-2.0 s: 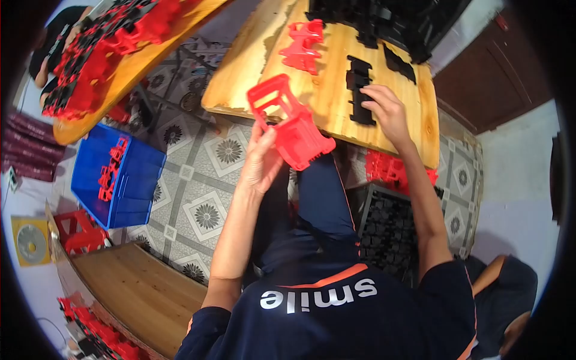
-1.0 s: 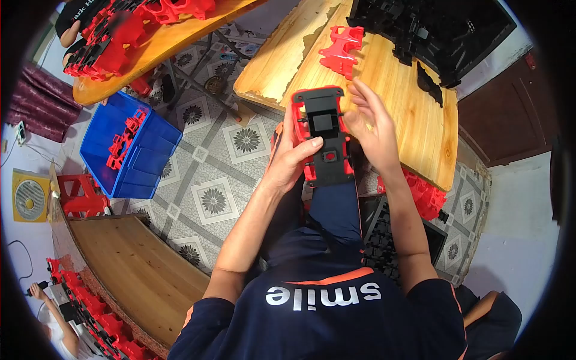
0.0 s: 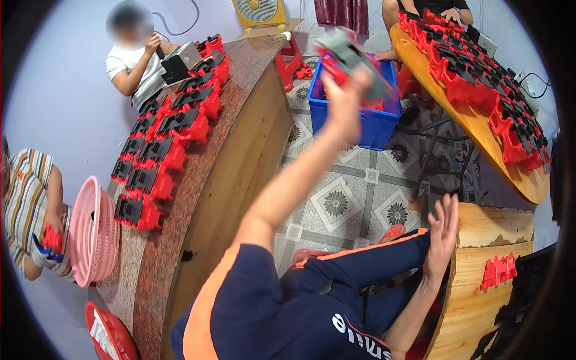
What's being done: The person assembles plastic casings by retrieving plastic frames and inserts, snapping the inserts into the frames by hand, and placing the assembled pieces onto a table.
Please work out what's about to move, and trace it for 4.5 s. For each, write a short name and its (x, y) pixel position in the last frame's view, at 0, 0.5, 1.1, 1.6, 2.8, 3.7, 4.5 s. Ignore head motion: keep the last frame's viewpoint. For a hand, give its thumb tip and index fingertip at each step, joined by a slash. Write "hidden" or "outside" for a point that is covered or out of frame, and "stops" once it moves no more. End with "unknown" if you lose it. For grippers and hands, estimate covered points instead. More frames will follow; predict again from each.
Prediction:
red plastic frame: (344, 72) (246, 51) hidden hidden hidden hidden hidden
black plastic insert: (355, 61) (240, 44) hidden hidden hidden hidden hidden
red plastic frame: (500, 270) (500, 270) (500, 270) (497, 278) (466, 294) (467, 281) (380, 103)
black plastic insert: (504, 315) (504, 315) (504, 315) (504, 315) (488, 321) (480, 296) (388, 98)
left hand: (367, 74)/(338, 62) (239, 37)/(232, 55) (434, 149)/(430, 139) (499, 272)/(503, 250) (479, 302)/(483, 288) (478, 293)/(486, 260) (383, 108)/(354, 92)
right hand: (438, 220)/(452, 197) (409, 298)/(413, 292) unknown

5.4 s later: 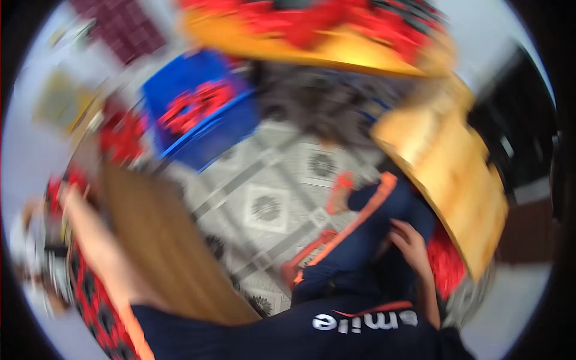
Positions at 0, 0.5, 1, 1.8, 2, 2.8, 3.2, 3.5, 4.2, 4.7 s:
stack of red plastic frames: (445, 265) (445, 265) (445, 265) (464, 228) (463, 223) (465, 234) (495, 271) (505, 304) (465, 198) (468, 184)
left hand: (66, 185)/(68, 189) (438, 175)/(438, 153) (474, 229)/(488, 216) (440, 261)/(431, 253) (440, 259)/(431, 251) (442, 262)/(433, 251) (460, 300)/(459, 285) (470, 318)/(480, 301) (441, 131)/(447, 129) (435, 98)/(431, 92)
right hand: (393, 236)/(392, 223) (485, 253)/(493, 251) (459, 283)/(462, 287) (482, 206)/(492, 204) (480, 201)/(487, 197) (487, 200)/(496, 195) (526, 246)/(535, 248) unknown

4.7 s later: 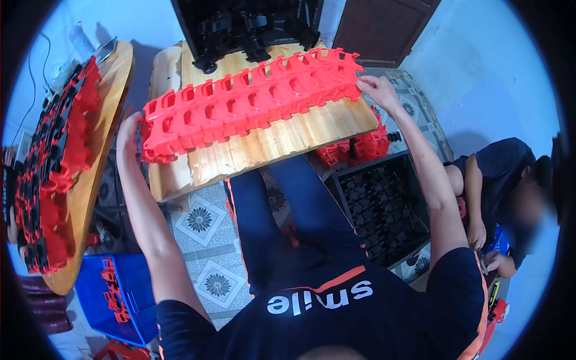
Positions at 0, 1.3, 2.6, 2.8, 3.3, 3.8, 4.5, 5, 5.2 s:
stack of red plastic frames: (252, 102) (235, 102) stops
red plastic frame: hidden (255, 132) (212, 215) (217, 221) (173, 223) (151, 328) hidden hidden hidden
black plastic insert: hidden hidden (209, 199) (217, 206) (172, 213) (155, 331) hidden hidden hidden
left hand: (147, 117)/(146, 111) (223, 141)/(229, 123) (200, 216)/(168, 193) (200, 209)/(167, 196) (134, 220)/(146, 196) (189, 329)/(135, 328) outside (280, 134)/(277, 112) (333, 96)/(335, 72)
right hand: (357, 85)/(361, 80) (289, 28)/(286, 27) (229, 204)/(237, 190) (199, 187)/(196, 150) (193, 223)/(166, 183) (192, 350)/(138, 307) (236, 267)/(218, 259) (339, 88)/(355, 80) (339, 76)/(334, 73)

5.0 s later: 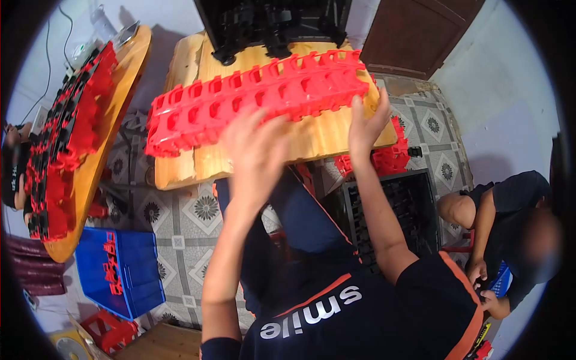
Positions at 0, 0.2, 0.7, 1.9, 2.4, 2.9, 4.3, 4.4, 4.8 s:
stack of red plastic frames: (256, 97) (252, 100) (234, 107) stops
red plastic frame: hidden (352, 76) (332, 49) (246, 203) (239, 211) (235, 189) (228, 198) (218, 164) (139, 185)
black plastic insert: hidden hidden hidden (283, 204) (270, 219) (247, 192) (227, 205) (190, 200) (105, 210)
left hand: (281, 142)/(279, 118) (351, 104)/(355, 78) (357, 66)/(302, 40) (193, 212)/(232, 182) (187, 235)/(223, 200) (215, 219)/(197, 196) (192, 194)/(178, 176) (147, 200)/(147, 182) (108, 247)/(75, 237)
right hand: (357, 96)/(376, 89) (360, 82)/(356, 78) (361, 90)/(356, 83) (286, 169)/(283, 164) (254, 208)/(243, 202) (259, 211)/(270, 198) (196, 183)/(192, 153) (198, 197)/(185, 148) (135, 236)/(122, 180)

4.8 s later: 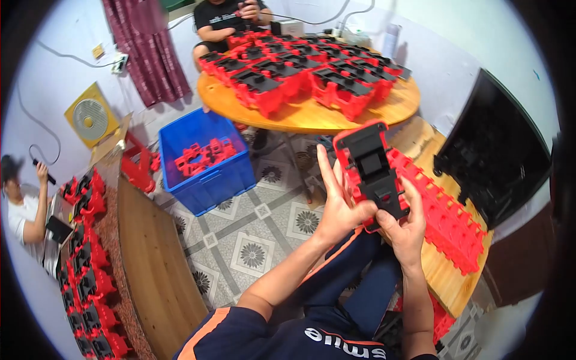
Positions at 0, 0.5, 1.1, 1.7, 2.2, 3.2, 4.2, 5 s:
stack of red plastic frames: (432, 211) (432, 211) (432, 211) (432, 211) (432, 211) (424, 204) (417, 204) (417, 204)
red plastic frame: (360, 178) (177, 113) (319, 118) (322, 112) (331, 103) stops
black plastic insert: (374, 175) (172, 109) (325, 105) (323, 100) (319, 81) stops
red plastic frame: hidden hidden hidden hidden hidden (497, 241) (405, 242) (418, 261)
black plastic insert: hidden hidden hidden hidden hidden hidden (478, 271) (451, 273)
left hand: (377, 199)/(325, 145) (182, 106)/(159, 113) (335, 119)/(309, 106) (353, 123)/(325, 92) (353, 107)/(319, 79) (484, 266)/(483, 221) (407, 229)/(406, 225) (423, 255)/(420, 238)
right hand: (378, 212)/(397, 180) (314, 158)/(312, 134) (341, 140)/(360, 111) (381, 79)/(392, 72) (388, 78)/(408, 82) (488, 268)/(490, 267) (476, 279)/(490, 276) (442, 291)/(452, 281)

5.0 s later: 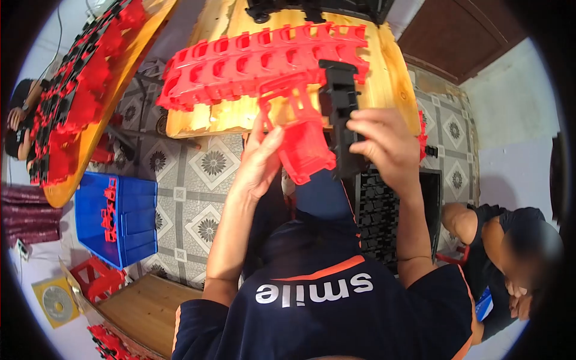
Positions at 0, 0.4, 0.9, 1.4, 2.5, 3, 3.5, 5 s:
stack of red plastic frames: (261, 65) (261, 65) (261, 65) (261, 65) (256, 68) (239, 63) stops
red plastic frame: (295, 128) (279, 142) (283, 145) (221, 64) (220, 17) stops
black plastic insert: (342, 117) (294, 134) (300, 143) (221, 50) (218, 6) stops
red plastic frame: hidden hidden hidden hidden (360, 50) (286, 39) (264, 55) (252, 66)
black plastic insert: hidden hidden hidden hidden hidden hidden outside (260, 54)
left hand: (281, 127)/(273, 103) (275, 134)/(269, 102) (301, 145)/(259, 103) (182, 29)/(187, 23) (337, 67)/(337, 39) (276, 41)/(257, 35) (237, 59)/(237, 51) (238, 51)/(236, 39)
right hand: (354, 147)/(354, 125) (314, 164)/(308, 143) (297, 114)/(300, 91) (250, 72)/(256, 26) (374, 66)/(371, 62) (333, 0)/outside (337, 0)/outside (308, 33)/(293, 20)

